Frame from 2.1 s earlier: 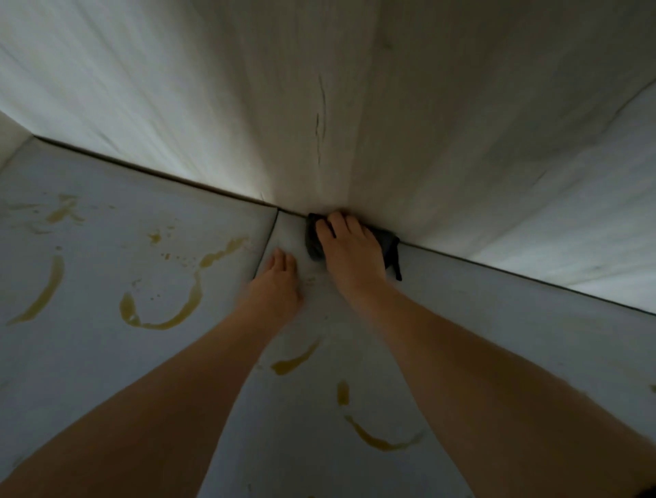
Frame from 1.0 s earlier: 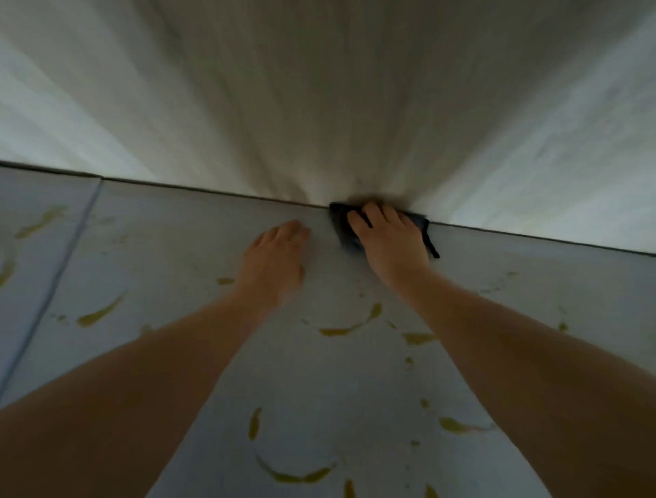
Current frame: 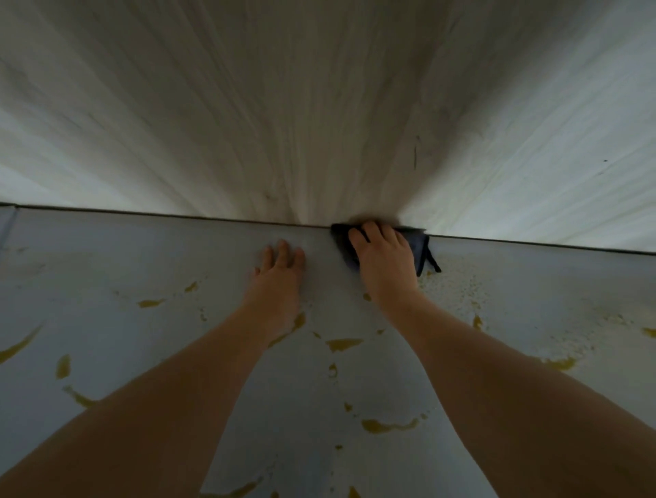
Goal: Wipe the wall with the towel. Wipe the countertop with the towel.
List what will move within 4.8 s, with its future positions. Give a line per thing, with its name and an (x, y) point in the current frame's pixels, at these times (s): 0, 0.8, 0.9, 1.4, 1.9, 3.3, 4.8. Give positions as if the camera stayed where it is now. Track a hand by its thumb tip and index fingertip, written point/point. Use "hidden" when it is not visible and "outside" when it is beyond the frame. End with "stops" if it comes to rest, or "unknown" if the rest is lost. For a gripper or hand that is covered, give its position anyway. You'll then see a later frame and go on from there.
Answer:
dark gray towel: (379, 246) (548, 258) (590, 262) (632, 266) (636, 266) outside hidden
left hand: (290, 298)/(297, 242) (487, 280)/(486, 245) (534, 286)/(540, 248) (560, 297)/(562, 263) (555, 305)/(560, 267) outside unknown
right hand: (360, 264)/(358, 246) (539, 268)/(520, 260) (583, 267)/(564, 258) (617, 276)/(611, 261) (618, 275)/(608, 271) outside unknown

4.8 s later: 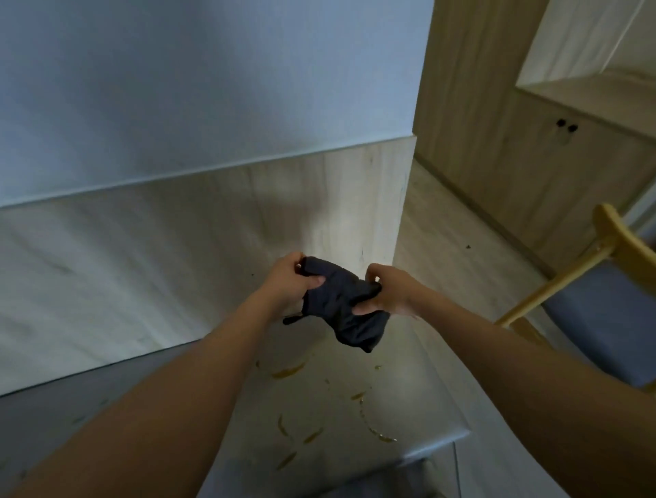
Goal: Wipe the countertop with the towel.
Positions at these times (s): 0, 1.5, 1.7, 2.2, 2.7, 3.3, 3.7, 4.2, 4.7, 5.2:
dark gray towel: (341, 301) (366, 288) (379, 303) (385, 339) (384, 327) (385, 319) (390, 313) (378, 312) (365, 310) (372, 308)
left hand: (321, 280)/(312, 273) (344, 286)/(341, 285) (361, 292)/(359, 301) (365, 343)/(362, 343) (338, 330)/(331, 322) stops
right hand: (352, 312)/(368, 289) (386, 290)/(384, 276) (395, 300)/(391, 290) (402, 330)/(395, 325) (378, 340)/(369, 327) (377, 325)/(372, 312) (377, 316)/(379, 301) (360, 314)/(362, 299) (356, 316)/(358, 304) (366, 314)/(369, 299)

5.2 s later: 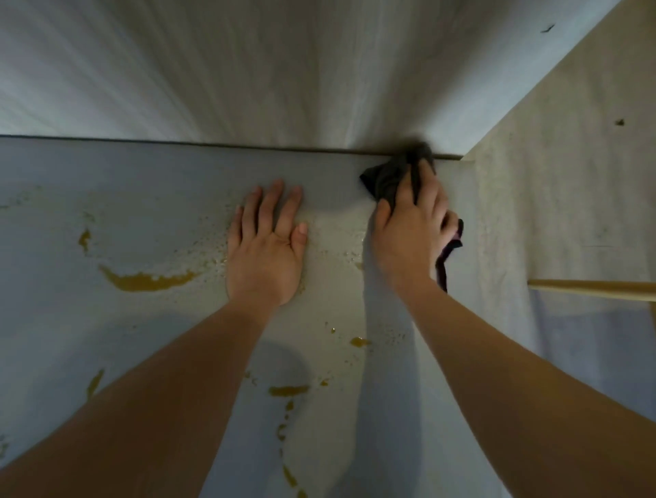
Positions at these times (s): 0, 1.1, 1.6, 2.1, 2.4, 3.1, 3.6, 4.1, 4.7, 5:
dark gray towel: (407, 192) (399, 234) (403, 214) (419, 361) (446, 257) (439, 318) (448, 284) (454, 431) (413, 470) (426, 465)
left hand: (300, 224)/(291, 184) (300, 224)/(292, 184) (299, 221)/(292, 184) (314, 303)/(307, 260) (311, 303)/(304, 259) (311, 304)/(306, 260) (312, 305)/(306, 262) (294, 413)/(286, 364) (289, 431)/(282, 381) (289, 428)/(281, 380)
right hand: (386, 202)/(408, 167) (380, 254)/(394, 214) (381, 227)/(396, 184) (390, 375)/(415, 331) (418, 263)/(449, 227) (408, 329)/(441, 289) (421, 293)/(451, 253) (422, 439)/(455, 396) (375, 479)/(411, 440) (397, 480)/(424, 432)

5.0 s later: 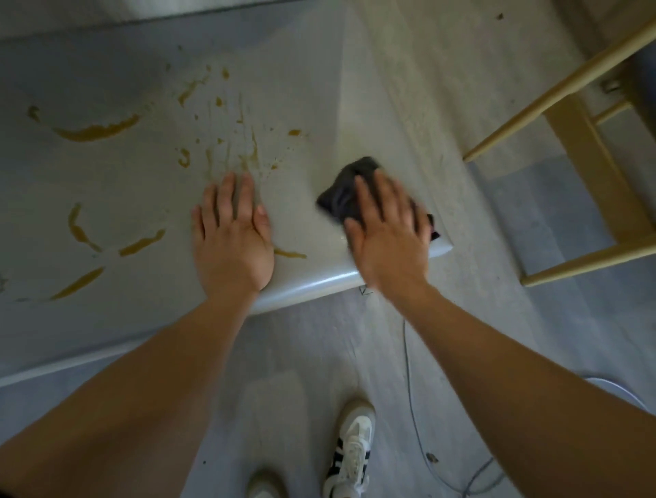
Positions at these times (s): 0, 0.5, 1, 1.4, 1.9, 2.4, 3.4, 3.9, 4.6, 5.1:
dark gray towel: (371, 199) (377, 197) (277, 229) (293, 178) (278, 169) (284, 166) (286, 101) (278, 67) (263, 70) (261, 39)
left hand: (255, 208)/(238, 176) (255, 208)/(238, 174) (218, 216)/(211, 186) (203, 230)/(196, 196) (203, 233)/(197, 193) (205, 230)/(195, 190) (212, 116)/(196, 84) (211, 118)/(194, 82) (212, 119)/(194, 81) (172, 72)/(153, 48)
right hand: (352, 217)/(363, 178) (356, 210)/(370, 169) (247, 249)/(254, 203) (267, 195)/(278, 152) (256, 184)/(264, 142) (260, 181)/(272, 139) (267, 124)/(268, 86) (259, 86)/(258, 49) (245, 93)/(245, 53) (241, 55)/(243, 20)

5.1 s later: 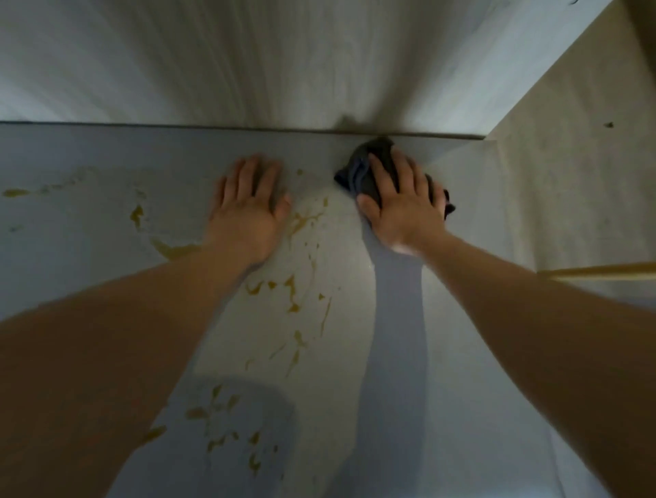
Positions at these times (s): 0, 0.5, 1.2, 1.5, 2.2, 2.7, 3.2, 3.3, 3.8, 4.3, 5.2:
dark gray towel: (387, 179) (428, 173) (420, 164) (334, 157) (377, 161) (325, 171) (338, 147) (320, 176) (298, 165) (270, 148) (292, 176)
left hand: (284, 194)/(271, 160) (285, 192)/(271, 154) (285, 193)/(271, 152) (286, 193)/(270, 152) (286, 193)/(271, 153) (302, 175)/(301, 143) (349, 158)/(344, 133) (338, 189)/(329, 161) (316, 172)/(301, 148) (291, 156)/(273, 133) (309, 175)/(295, 153)
right hand: (362, 192)/(373, 153) (419, 189)/(419, 149) (401, 172)/(385, 139) (324, 170)/(299, 142) (373, 168)/(347, 134) (348, 185)/(342, 158) (388, 224)/(379, 201) (385, 224)/(376, 201) (376, 212)/(372, 204) (371, 213)/(370, 207) (394, 233)/(387, 222)

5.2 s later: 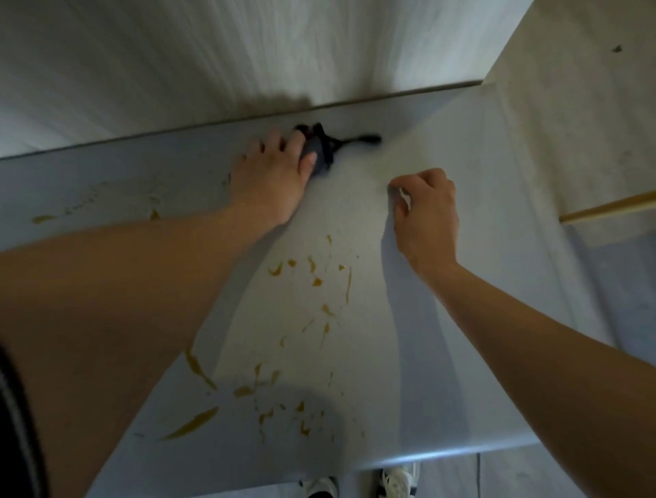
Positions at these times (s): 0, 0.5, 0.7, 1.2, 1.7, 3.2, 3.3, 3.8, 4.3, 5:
dark gray towel: (293, 156) (342, 202) (340, 177) (331, 189) (318, 228) (414, 273) (404, 232) (428, 306) (342, 332) (289, 372)
left hand: (309, 151)/(292, 133) (358, 205)/(345, 185) (361, 170)/(339, 148) (349, 188)/(334, 162) (334, 229)/(318, 204) (435, 278)/(420, 245) (425, 231)/(403, 207) (447, 318)/(441, 279) (359, 341)/(351, 303) (301, 386)/(287, 349)
right hand: (402, 193)/(394, 184) (427, 221)/(423, 210) (438, 228)/(433, 214) (446, 252)/(430, 236) (433, 270)/(419, 258) (498, 329)/(493, 312) (505, 325)/(497, 309) (511, 382)/(496, 357) (438, 413)/(424, 378) (440, 422)/(423, 378)

